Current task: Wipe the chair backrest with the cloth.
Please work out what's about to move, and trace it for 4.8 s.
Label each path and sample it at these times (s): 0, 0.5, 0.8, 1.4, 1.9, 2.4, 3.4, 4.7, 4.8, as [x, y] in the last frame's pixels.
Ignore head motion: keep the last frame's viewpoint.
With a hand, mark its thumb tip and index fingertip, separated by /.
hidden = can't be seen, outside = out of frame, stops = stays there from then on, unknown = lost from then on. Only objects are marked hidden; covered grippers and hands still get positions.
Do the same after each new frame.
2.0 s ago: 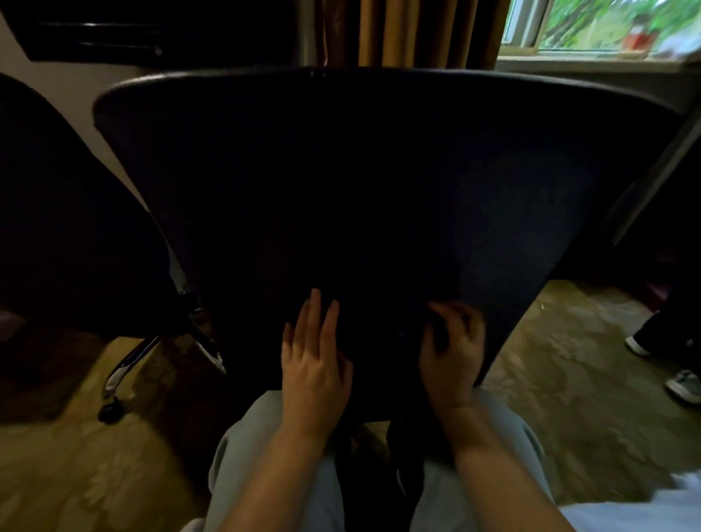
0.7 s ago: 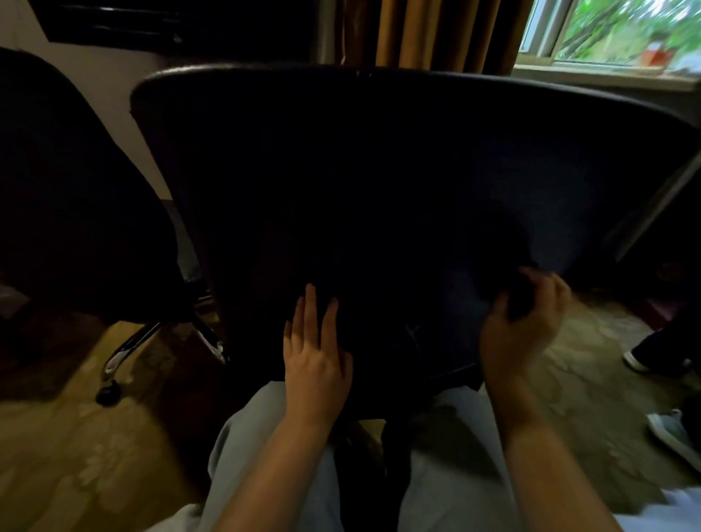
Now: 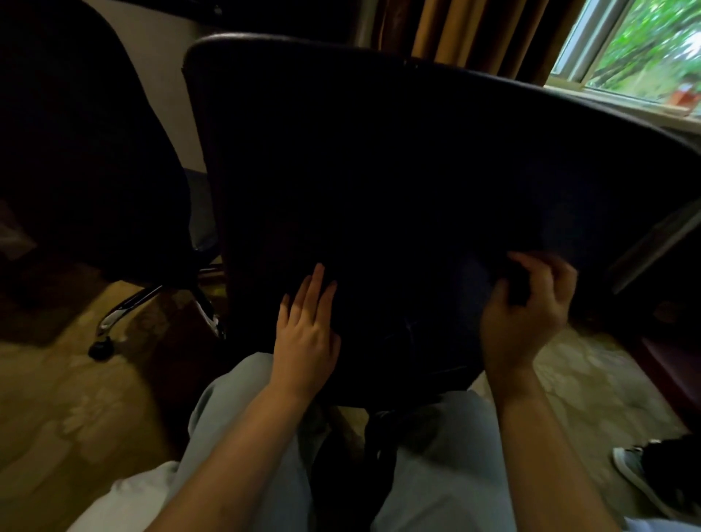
small dark cloth: [518, 282] [521, 285] [485, 310] [551, 296] [564, 239] [527, 251] [435, 287] [445, 235] [428, 266]
black office chair: [394, 219] [396, 224] [400, 226] [402, 233] [405, 239] [406, 239] [415, 239] stops
left hand: [334, 336]/[332, 285] [335, 333]/[332, 286] [334, 335]/[333, 286] [331, 332]/[334, 288] [333, 333]/[337, 291] [330, 331]/[333, 290] [282, 310]/[265, 269] [268, 309]/[243, 268] [268, 308]/[245, 268]
right hand: [512, 279]/[512, 256] [515, 280]/[513, 257] [486, 309]/[474, 289] [541, 299]/[541, 283] [553, 231]/[559, 206] [513, 246]/[514, 220] [433, 290]/[420, 266] [440, 229]/[431, 204] [425, 270]/[412, 243]

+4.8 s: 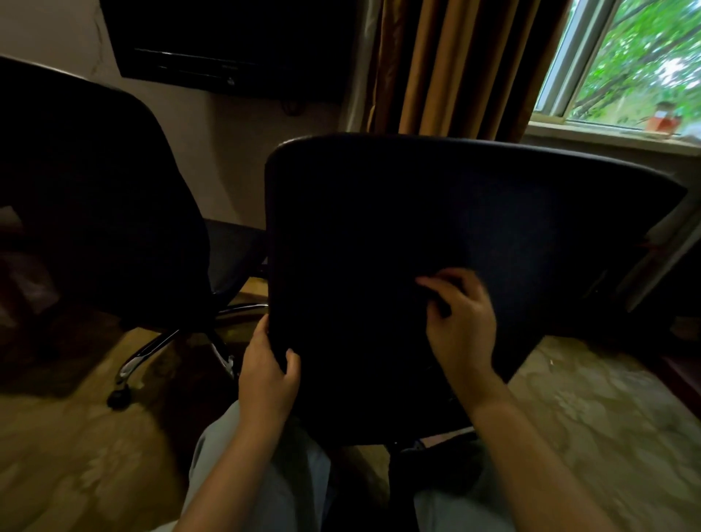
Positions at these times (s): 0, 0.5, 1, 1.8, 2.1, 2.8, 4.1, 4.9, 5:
small dark cloth: [438, 299] [476, 226] [443, 280] [430, 265] [394, 313] [364, 341] [287, 310] [314, 347] [321, 368]
black office chair: [427, 276] [424, 282] [424, 284] [438, 286] [447, 280] [445, 281] [446, 280] [440, 279] [440, 281]
left hand: [291, 347]/[268, 310] [286, 345]/[269, 319] [288, 350]/[278, 326] [290, 350]/[287, 332] [293, 351]/[290, 330] [287, 351]/[288, 334] [273, 350]/[280, 331] [279, 350]/[288, 340] [281, 351]/[289, 341]
right hand: [436, 303]/[421, 279] [469, 218]/[463, 193] [438, 274]/[425, 251] [423, 254]/[413, 232] [391, 307]/[376, 291] [357, 349]/[346, 333] [296, 330]/[284, 301] [312, 365]/[300, 340] [317, 391]/[303, 367]

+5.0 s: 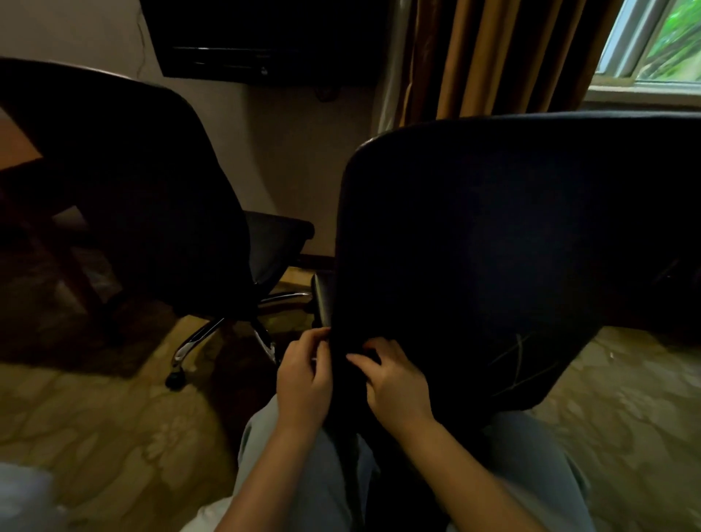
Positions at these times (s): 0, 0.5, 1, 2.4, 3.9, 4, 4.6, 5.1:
small dark cloth: [364, 360] [407, 360] [425, 358] [491, 352] [500, 352] [497, 349] [540, 354] [435, 354]
black office chair: [493, 269] [482, 255] [486, 258] [493, 257] [479, 253] [477, 252] [465, 251] [463, 252]
left hand: [323, 342]/[330, 332] [350, 338]/[333, 319] [352, 339]/[336, 318] [360, 351]/[350, 321] [349, 350]/[343, 320] [350, 350]/[342, 318] [345, 352]/[324, 310] [367, 357]/[355, 315]
right hand: [360, 383]/[345, 358] [402, 364]/[390, 338] [419, 357]/[408, 332] [484, 349]/[486, 324] [487, 350]/[492, 324] [484, 347]/[492, 324] [523, 345]/[534, 327] [430, 359]/[420, 336]

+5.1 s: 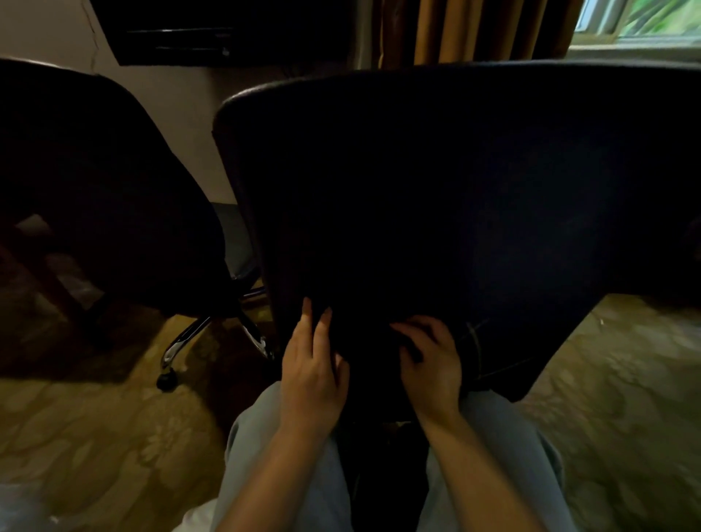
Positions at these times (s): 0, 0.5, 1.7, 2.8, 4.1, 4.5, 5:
small dark cloth: [412, 341] [479, 333] [464, 342] [533, 340] [481, 348] [585, 354] [530, 349]
black office chair: [433, 233] [427, 232] [416, 227] [416, 228] [410, 227] [406, 225] [414, 228]
left hand: [339, 350]/[324, 308] [335, 347]/[315, 305] [348, 358]/[335, 316] [345, 360]/[326, 308] [352, 359]/[334, 312] [369, 360]/[352, 314] [373, 362]/[358, 315]
right hand: [407, 347]/[395, 324] [472, 338]/[469, 312] [456, 346]/[450, 320] [518, 338]/[525, 318] [470, 351]/[465, 325] [566, 354]/[575, 333] [507, 336]/[520, 325]

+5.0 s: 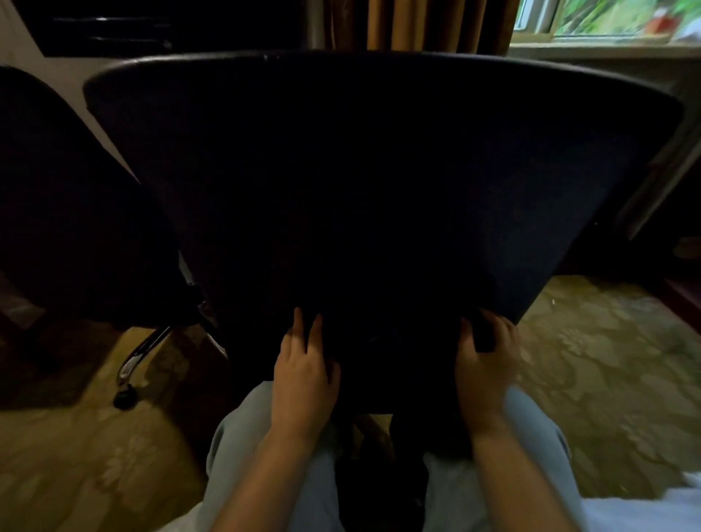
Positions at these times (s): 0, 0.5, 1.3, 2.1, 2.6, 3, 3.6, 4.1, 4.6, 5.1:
small dark cloth: [482, 332] [519, 333] [497, 332] [467, 336] [440, 353] [369, 362] [370, 359] [532, 326] [497, 318] [447, 328]
left hand: [335, 358]/[317, 312] [336, 359]/[321, 315] [337, 359]/[323, 317] [337, 359]/[324, 317] [351, 359]/[349, 350] [356, 356]/[343, 344] [348, 364]/[353, 339] [321, 352]/[317, 327] [321, 353]/[316, 327] [333, 357]/[325, 324]
right hand: [461, 321]/[473, 310] [495, 325]/[503, 314] [475, 323]/[485, 321] [444, 327]/[455, 322] [413, 352]/[428, 342] [363, 365]/[358, 345] [372, 372]/[366, 345] [514, 323]/[535, 319] [470, 315]/[493, 306] [429, 331]/[445, 307]

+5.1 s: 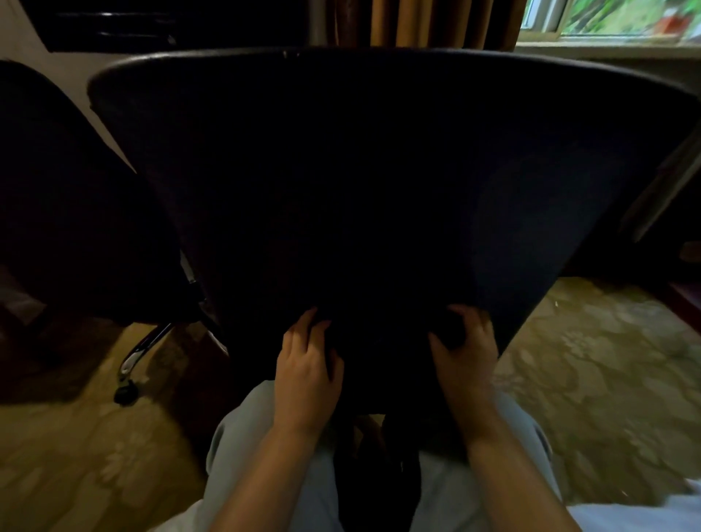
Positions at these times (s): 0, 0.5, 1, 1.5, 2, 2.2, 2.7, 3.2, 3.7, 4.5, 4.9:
small dark cloth: [449, 329] [490, 326] [523, 328] [486, 332] [506, 330] [505, 333] [498, 336] [509, 332] [522, 327] [535, 325] [500, 325]
left hand: [334, 357]/[327, 323] [333, 356]/[320, 317] [325, 355]/[312, 318] [323, 359]/[312, 322] [327, 361]/[316, 326] [327, 360]/[316, 327] [328, 361]/[318, 326] [330, 359]/[319, 325] [322, 358]/[311, 327] [319, 357]/[305, 318] [325, 361]/[310, 320]
right hand: [431, 332]/[448, 308] [465, 320]/[485, 311] [498, 321]/[513, 312] [460, 327]/[476, 314] [484, 320]/[508, 312] [484, 317]/[497, 313] [472, 322]/[479, 319] [495, 322]/[500, 315] [505, 328]/[519, 306] [521, 321]/[539, 308] [486, 319]/[501, 299]

